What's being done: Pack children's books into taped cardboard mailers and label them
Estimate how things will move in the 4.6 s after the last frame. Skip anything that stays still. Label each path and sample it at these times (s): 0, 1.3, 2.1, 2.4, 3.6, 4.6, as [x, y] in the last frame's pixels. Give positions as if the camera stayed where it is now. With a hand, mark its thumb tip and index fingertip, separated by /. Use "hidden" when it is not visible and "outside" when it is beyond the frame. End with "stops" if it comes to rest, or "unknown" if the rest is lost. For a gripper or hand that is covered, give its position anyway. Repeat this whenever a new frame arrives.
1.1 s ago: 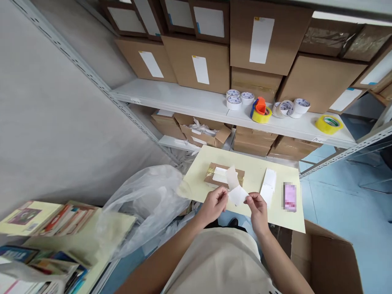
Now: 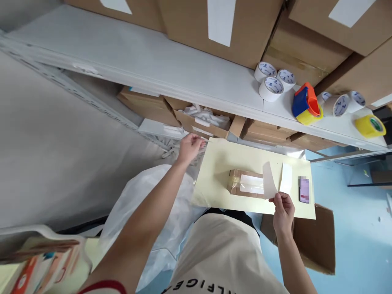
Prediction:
white adhesive label: [269, 180] [288, 207] [267, 196] [258, 184] [253, 183] [252, 185]
left hand: [202, 137]/[200, 139] [273, 208]/[270, 206] [252, 190]/[240, 182] [243, 179]/[232, 171] [247, 190]/[247, 174] [239, 183]/[240, 172]
right hand: [278, 193]/[275, 196] [290, 215]/[286, 204] [273, 200]/[267, 194] [265, 190]/[260, 184] [255, 191]/[257, 176] [256, 191]/[256, 179]

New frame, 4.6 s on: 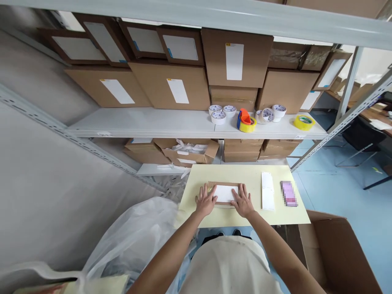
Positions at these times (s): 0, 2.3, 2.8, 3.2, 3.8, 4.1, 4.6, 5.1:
taped cardboard mailer: [224, 194] [369, 273] [332, 236] hidden hidden hidden hidden hidden
white adhesive label: [225, 194] [378, 278] [337, 238] hidden hidden hidden hidden hidden
left hand: [215, 195]/[216, 186] [352, 257]/[342, 242] [299, 226]/[292, 221] [217, 250]/[216, 242] outside outside outside outside
right hand: [232, 200]/[232, 189] outside [323, 245]/[321, 235] [237, 242]/[238, 228] [150, 269]/[158, 258] outside outside outside

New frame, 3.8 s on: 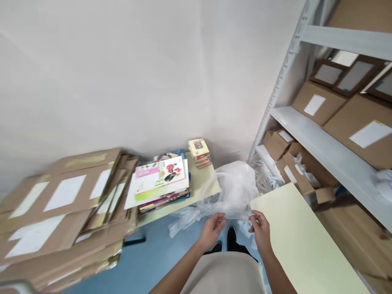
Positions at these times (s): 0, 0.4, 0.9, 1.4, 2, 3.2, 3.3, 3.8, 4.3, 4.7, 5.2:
small purple and cream children's book: [198, 146] [198, 146] [198, 146] [197, 148] [206, 158] [321, 251] [323, 250] [332, 245] [330, 255] [326, 246] [326, 246]
left hand: [227, 220]/[226, 217] [213, 207]/[211, 204] [200, 168]/[198, 166] [200, 156]/[196, 153] [207, 169]/[203, 164] [312, 252]/[314, 248] [313, 251]/[316, 247] [310, 236]/[304, 234] [311, 241]/[306, 243] [306, 223]/[303, 230] [306, 234]/[303, 235]
right hand: [251, 215]/[251, 213] [229, 195]/[229, 194] [208, 165]/[209, 163] [201, 157]/[204, 153] [213, 162]/[218, 161] [325, 267]/[333, 259] [339, 268]/[337, 256] [348, 261]/[341, 255] [341, 259]/[347, 249] [349, 257]/[340, 252] [359, 265]/[348, 254]

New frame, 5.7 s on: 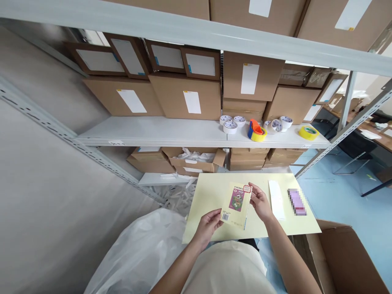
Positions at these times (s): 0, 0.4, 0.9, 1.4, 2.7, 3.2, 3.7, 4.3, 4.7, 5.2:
small purple and cream children's book: [236, 203] [233, 204] [233, 205] [236, 195] [207, 196] [208, 187] [208, 184] stops
orange and blue tape dispenser: [257, 131] [257, 131] [257, 131] [257, 131] [257, 131] [257, 131] [257, 131] [257, 131] [255, 130] [259, 169]
left hand: [223, 215]/[225, 211] [228, 217]/[228, 214] [224, 204]/[226, 203] [226, 199]/[228, 199] [206, 207]/[202, 205] [205, 201]/[201, 195] [206, 202]/[199, 193] [231, 164]/[231, 161] [254, 133]/[250, 128] [259, 176]/[251, 175]
right hand: [249, 192]/[247, 185] [243, 190]/[242, 190] [239, 187]/[238, 188] [246, 199]/[246, 192] [214, 207]/[216, 201] [211, 198]/[216, 191] [216, 196]/[221, 191] [255, 156]/[259, 152] unknown

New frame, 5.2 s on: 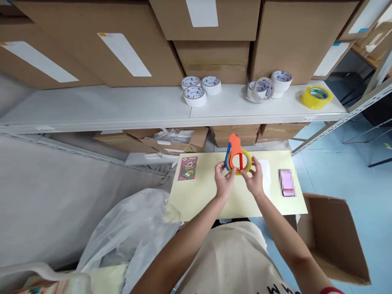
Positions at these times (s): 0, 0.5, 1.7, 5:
orange and blue tape dispenser: [237, 156] [243, 177] [247, 172] [247, 172]
left hand: [234, 167]/[226, 164] [241, 185]/[235, 181] [199, 222]/[200, 217] [93, 280]/[66, 275]
right hand: [241, 170]/[251, 157] [246, 184]/[252, 177] [223, 200]/[221, 190] unknown

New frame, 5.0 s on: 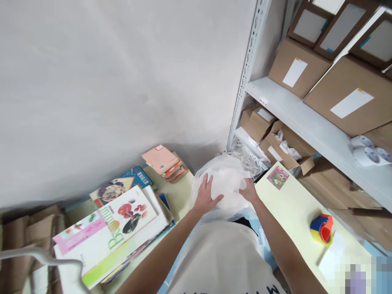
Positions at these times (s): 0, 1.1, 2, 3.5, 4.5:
white foam wrapping sheet: hidden [248, 163] [304, 195] [285, 215] [285, 206]
left hand: [223, 193]/[213, 175] [237, 190]/[234, 173] [263, 192]/[256, 174] [268, 218]/[271, 203] [274, 177]/[271, 177]

